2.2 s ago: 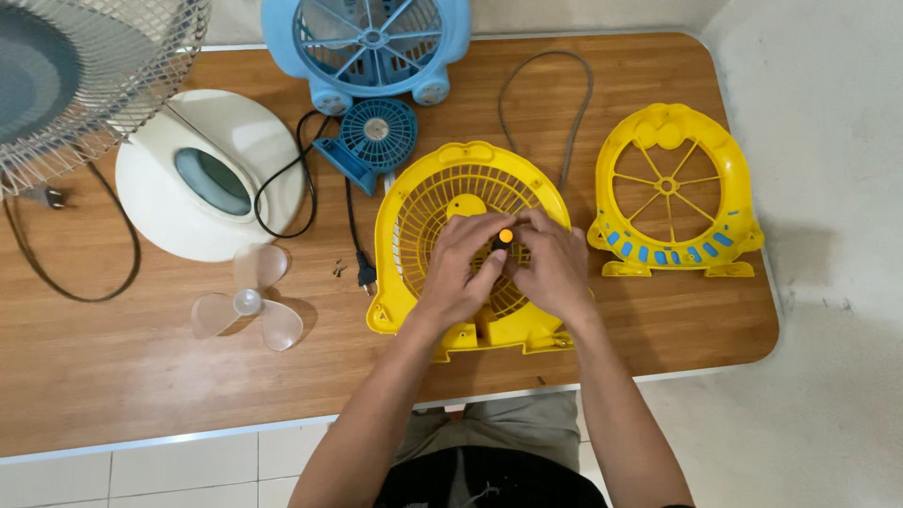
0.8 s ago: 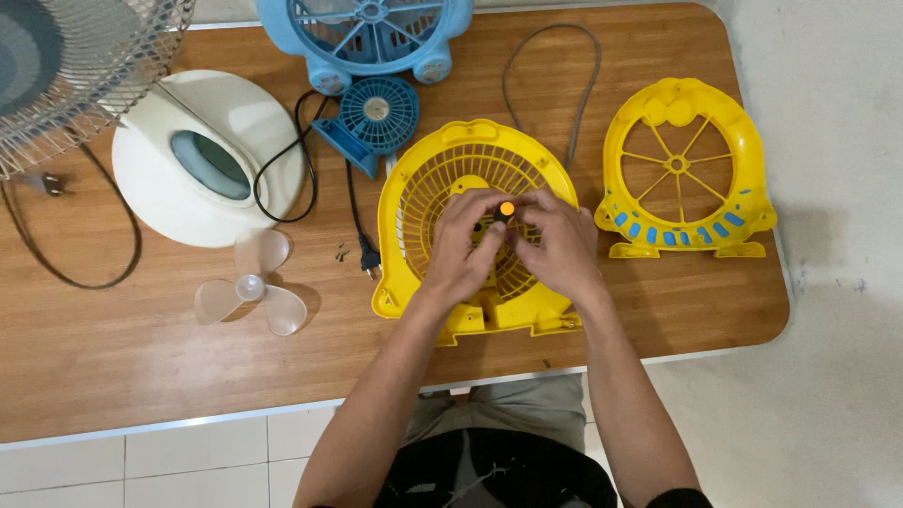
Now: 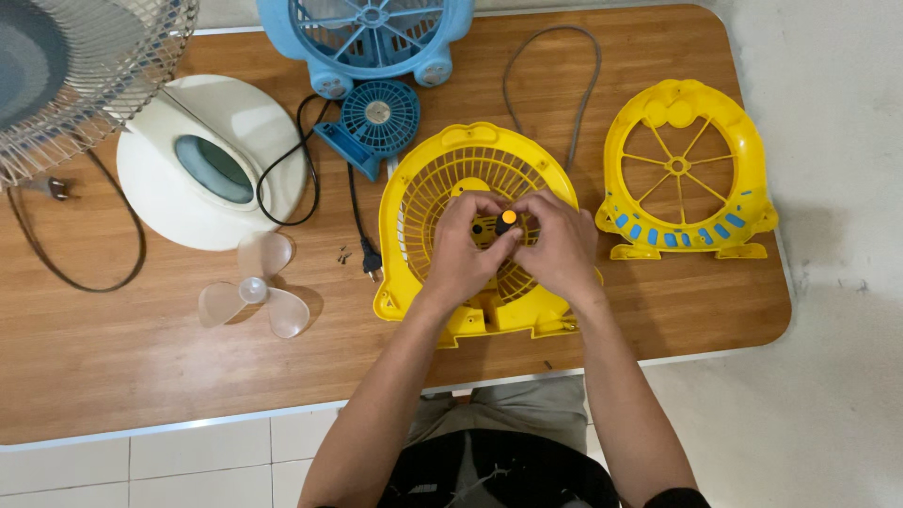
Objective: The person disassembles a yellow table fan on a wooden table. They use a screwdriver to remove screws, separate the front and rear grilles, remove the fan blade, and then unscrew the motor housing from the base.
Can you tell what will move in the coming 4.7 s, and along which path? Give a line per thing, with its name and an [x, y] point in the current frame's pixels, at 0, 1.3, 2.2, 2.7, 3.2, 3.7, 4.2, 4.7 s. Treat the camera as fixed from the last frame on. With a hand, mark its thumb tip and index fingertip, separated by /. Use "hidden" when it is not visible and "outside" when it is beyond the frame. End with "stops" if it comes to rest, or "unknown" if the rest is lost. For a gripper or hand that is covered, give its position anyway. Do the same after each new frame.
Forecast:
black screwdriver with orange cap: [506, 222] [467, 157] [470, 160] stops
left hand: [514, 232]/[498, 208] [466, 169]/[464, 137] [469, 170]/[468, 141] [467, 160]/[474, 129] [480, 165]/[468, 142] [477, 159]/[482, 138] [489, 167]/[472, 145] [477, 157]/[482, 137]
right hand: [511, 241]/[514, 213] [476, 184]/[471, 163] [477, 180]/[470, 161] [474, 179]/[471, 167] [486, 186]/[471, 168] [476, 177]/[464, 160] [478, 182]/[470, 161] [471, 174]/[468, 161]

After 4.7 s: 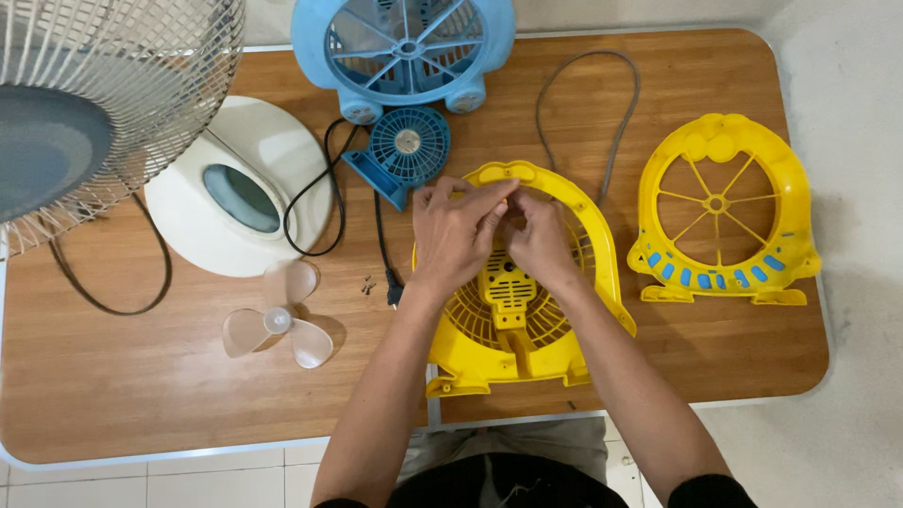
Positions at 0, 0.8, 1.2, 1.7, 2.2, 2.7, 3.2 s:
left hand: [507, 206]/[513, 185] [504, 206]/[505, 183] [505, 210]/[505, 192] [512, 214]/[498, 190] [508, 209]/[495, 189] [497, 207]/[501, 181] [497, 208]/[505, 179]

